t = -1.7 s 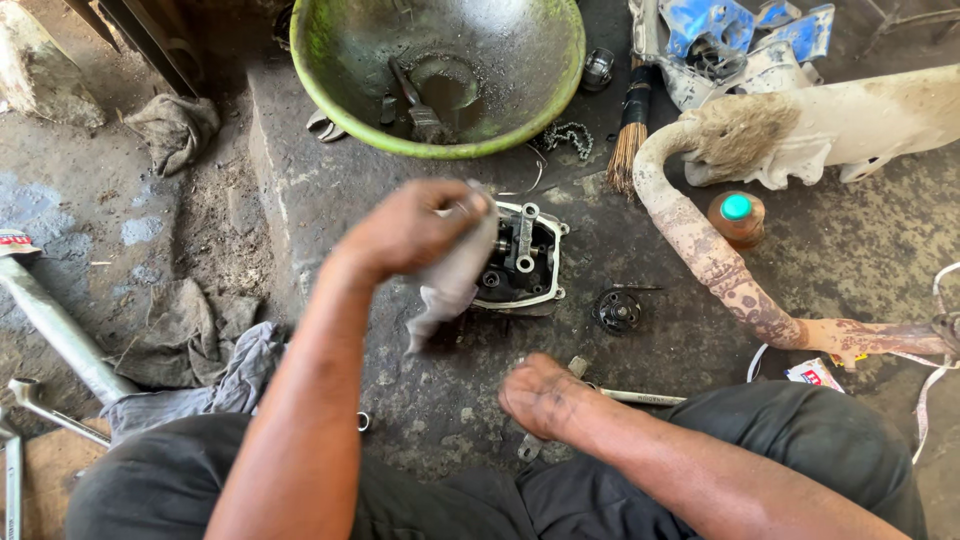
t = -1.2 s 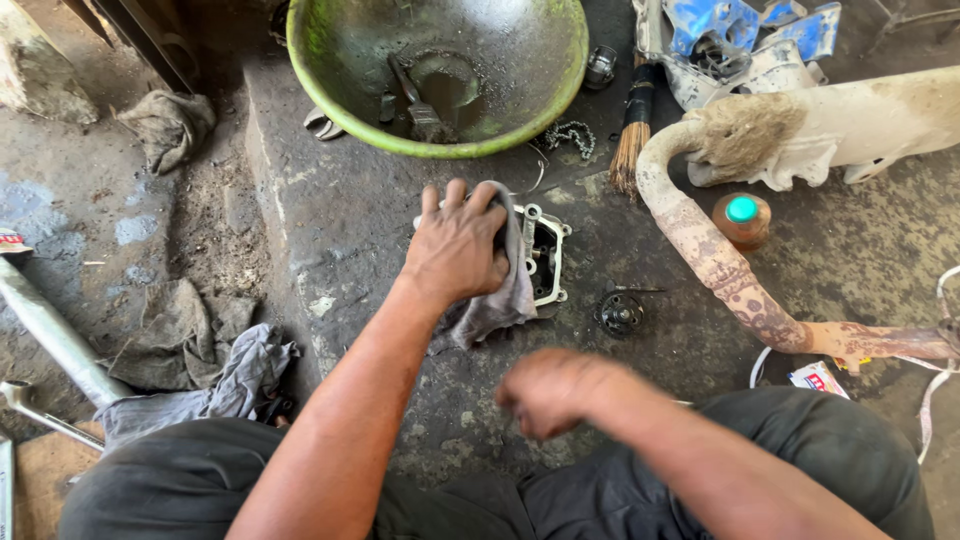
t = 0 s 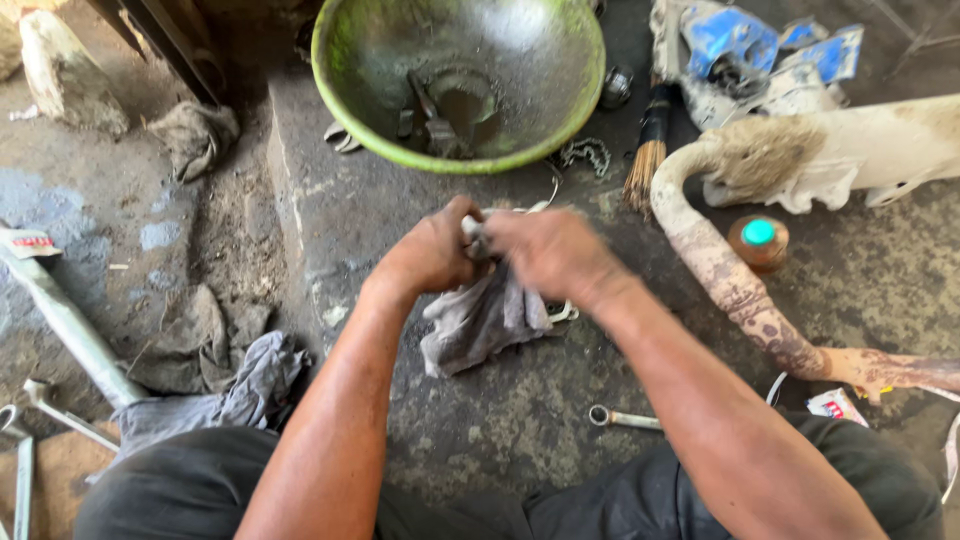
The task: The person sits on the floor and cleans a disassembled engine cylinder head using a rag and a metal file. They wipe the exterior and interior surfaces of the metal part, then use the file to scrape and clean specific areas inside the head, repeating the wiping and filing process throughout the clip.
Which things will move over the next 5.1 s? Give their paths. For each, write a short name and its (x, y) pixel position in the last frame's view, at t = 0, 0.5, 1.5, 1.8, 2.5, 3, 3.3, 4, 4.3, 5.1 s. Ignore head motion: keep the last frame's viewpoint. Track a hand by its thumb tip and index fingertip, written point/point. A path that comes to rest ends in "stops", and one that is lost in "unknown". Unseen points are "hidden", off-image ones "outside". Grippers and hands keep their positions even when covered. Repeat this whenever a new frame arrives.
grey rag: (483, 318) (482, 297) (487, 297) (488, 292) (480, 285) (475, 295) (477, 296) (473, 308) (490, 303) (490, 301)
flat metal file: (513, 211) (504, 214) (515, 207) (520, 191) (527, 185) (501, 210) (548, 180) (603, 162) (557, 232) hidden
left hand: (485, 266)/(474, 216) (486, 264)/(486, 217) (489, 272)/(487, 213) (484, 263)/(490, 207) (478, 232)/(451, 199) (481, 226)/(482, 206) (479, 285)/(479, 249) (501, 249)/(506, 239) (503, 247)/(503, 229) (475, 274)/(458, 231)
right hand: (503, 235)/(489, 234) (510, 224)/(494, 208) (509, 219)/(519, 214) (512, 223)/(509, 212) (515, 200)/(520, 196) (502, 225)/(518, 226) (537, 189)/(543, 190) (569, 188)/(557, 164) (538, 245)/(527, 238) (511, 269)/(499, 273)

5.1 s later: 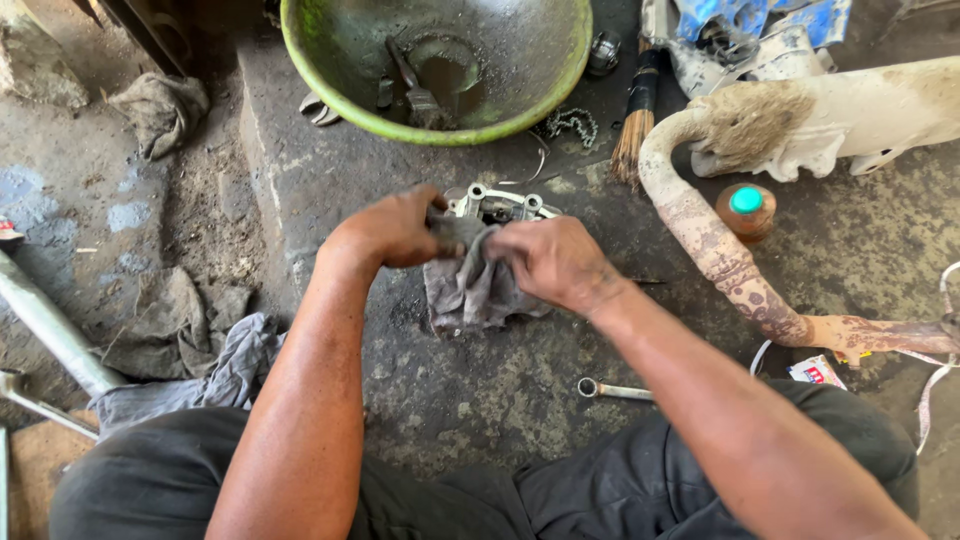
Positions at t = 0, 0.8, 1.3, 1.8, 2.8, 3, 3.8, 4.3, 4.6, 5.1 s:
grey rag: (477, 282) (496, 227) (460, 219) (460, 221) (453, 217) (452, 213) (401, 171) (373, 144) (417, 217) (447, 235)
flat metal file: hidden (654, 125) (634, 130) (643, 126) (600, 173) (565, 256) (598, 354) stops
left hand: (462, 255)/(443, 211) (525, 247)/(511, 218) (531, 244)/(509, 231) (522, 247)/(524, 211) (501, 296)/(501, 263) (500, 284)/(501, 239) (339, 96)/(339, 130) (278, 94)/(323, 83) (312, 106)/(350, 109) (398, 115)/(446, 136)
right hand: (498, 248)/(486, 253) (613, 131)/(611, 132) (601, 139)/(602, 136) (611, 135)/(611, 129) (591, 187)/(587, 195) (533, 261)/(548, 258) (617, 277)/(626, 268) (607, 282)/(617, 275) (601, 294)/(611, 284) (571, 234)/(584, 231)

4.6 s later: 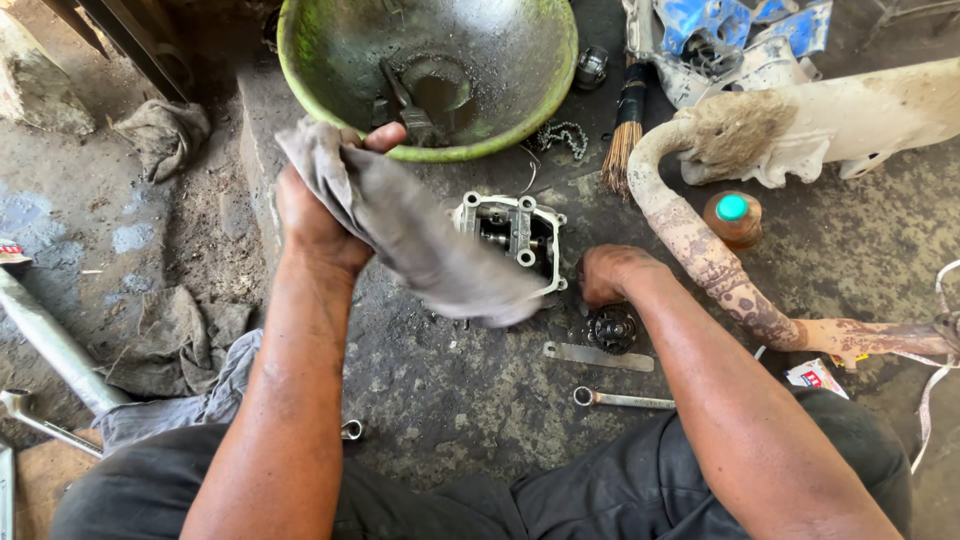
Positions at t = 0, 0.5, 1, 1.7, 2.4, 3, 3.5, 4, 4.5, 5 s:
grey rag: (408, 228) (438, 245) (504, 249) (546, 269) (584, 309) (564, 309) (551, 305) (549, 302) (552, 297) (538, 217)
engine cylinder head: (504, 252) (504, 252) (504, 252) (504, 252) (504, 252) (477, 249) (462, 245) stops
left hand: (306, 123)/(342, 125) (388, 131)/(435, 149) (474, 220)/(476, 168) (518, 334)/(515, 319) (502, 230)/(492, 232) (423, 154)/(435, 207) (438, 185)/(445, 193) (444, 189)/(448, 199) (472, 238)/(454, 195) (469, 239)/(451, 199)
right hand: (594, 301)/(604, 292) (561, 242)/(575, 239) (526, 200)/(540, 178) (601, 157)/(589, 174) (512, 229)/(513, 228) (479, 183)/(482, 177) (470, 189)/(467, 182) (465, 192)/(460, 187) (481, 202)/(467, 191) (546, 76)/(551, 70)

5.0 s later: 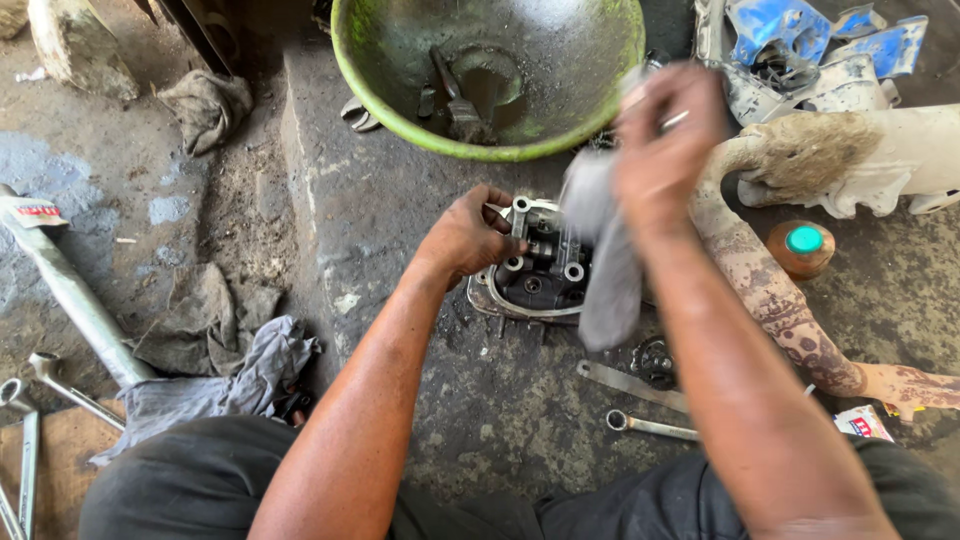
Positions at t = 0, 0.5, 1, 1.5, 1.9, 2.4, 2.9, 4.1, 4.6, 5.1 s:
grey rag: (605, 240) (599, 271) (618, 290) (631, 293) (629, 303) (629, 305) hidden (640, 261) (638, 267) (636, 272)
engine cylinder head: (531, 266) (533, 267) (533, 275) (563, 272) (571, 266) (569, 273) (591, 282) (596, 256) (600, 265) (609, 270)
thin metal pick: (675, 118) (540, 205) (564, 207) (588, 209) hidden hidden hidden hidden hidden hidden
left hand: (523, 252)/(507, 209) (518, 248)/(497, 211) (516, 250)/(502, 212) (520, 249)/(507, 212) (519, 247)/(508, 210) (519, 245)/(510, 206) (540, 230)/(531, 196) (528, 211)/(520, 170) (519, 197)/(518, 183) (526, 213)/(521, 183)
right hand: (633, 94)/(640, 89) (567, 212)/(542, 201) (579, 246)/(585, 225) (579, 215)/(585, 200) (585, 223)/(579, 216) (591, 228)/(584, 218) unknown

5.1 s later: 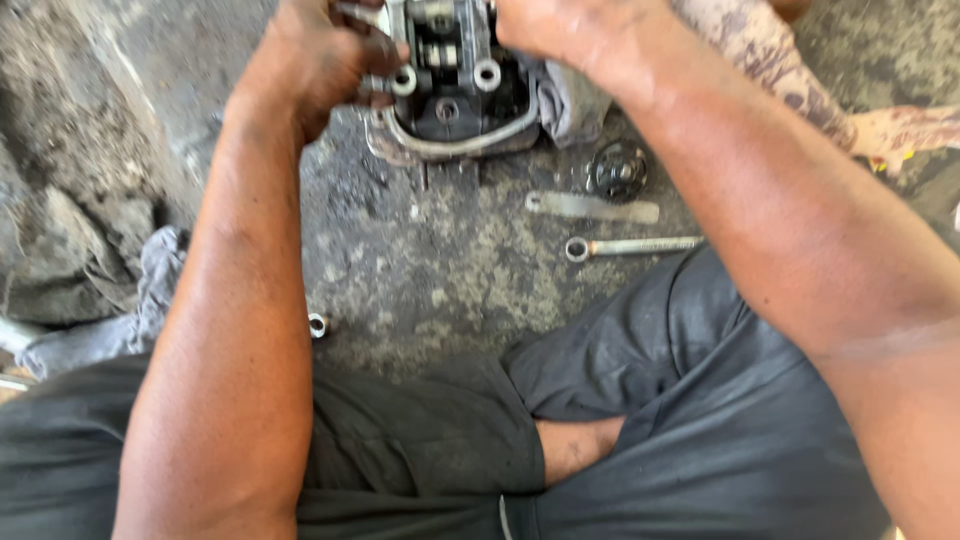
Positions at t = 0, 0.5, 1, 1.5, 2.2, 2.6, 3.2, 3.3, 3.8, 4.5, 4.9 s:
grey rag: (558, 105) (556, 113) (561, 121) (557, 118) (543, 57) (526, 62) outside outside outside outside (459, 16)
engine cylinder head: (450, 83) (448, 98) (449, 101) (446, 107) (441, 117) (443, 111) (431, 98) (418, 96) (432, 98) stops
left hand: (403, 57)/(388, 17) (409, 79)/(386, 32) (415, 87)/(391, 42) (414, 92)/(402, 5) (404, 67)/(385, 23) (411, 60)/(398, 25) (387, 73)/(359, 68) (385, 67)/(361, 64) (399, 66)/(381, 66) stops

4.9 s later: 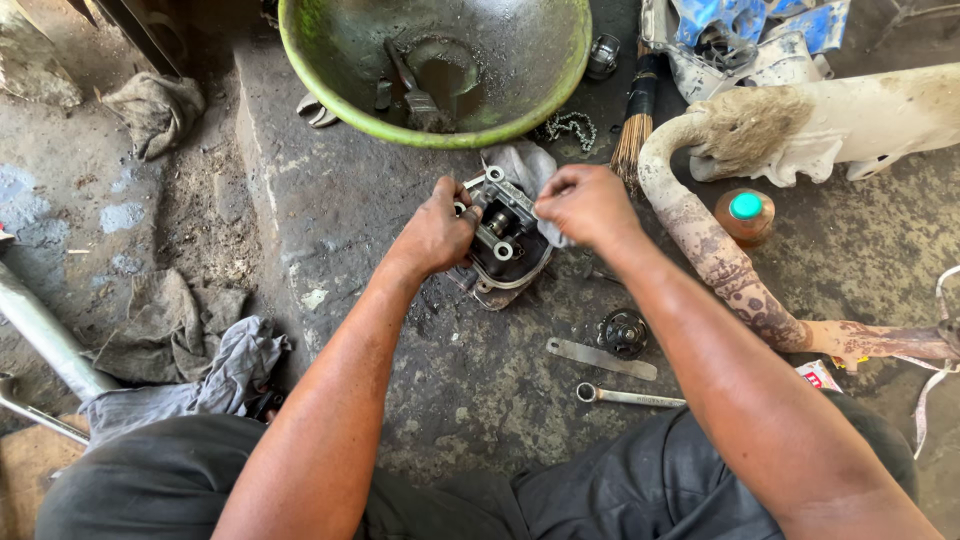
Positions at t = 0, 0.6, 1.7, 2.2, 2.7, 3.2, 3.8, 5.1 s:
grey rag: (530, 177) (521, 161) (608, 221) (558, 298) (566, 288) (556, 307) (560, 306) (577, 256)
engine cylinder head: (499, 235) (499, 233) (511, 226) (509, 220) (510, 218) (512, 220) (512, 219) (494, 223)
left hand: (478, 207)/(464, 205) (477, 206)/(464, 204) (522, 262)/(480, 215) (522, 258)/(484, 213) (529, 261)/(483, 213) (525, 259)/(484, 213) stops
right hand: (542, 211)/(544, 207) (547, 214)/(532, 202) (641, 220)/(626, 207) (550, 254)/(539, 241) (541, 242)/(540, 216) (552, 251)/(534, 240) (560, 248)/(546, 238) (567, 218)/(566, 193)

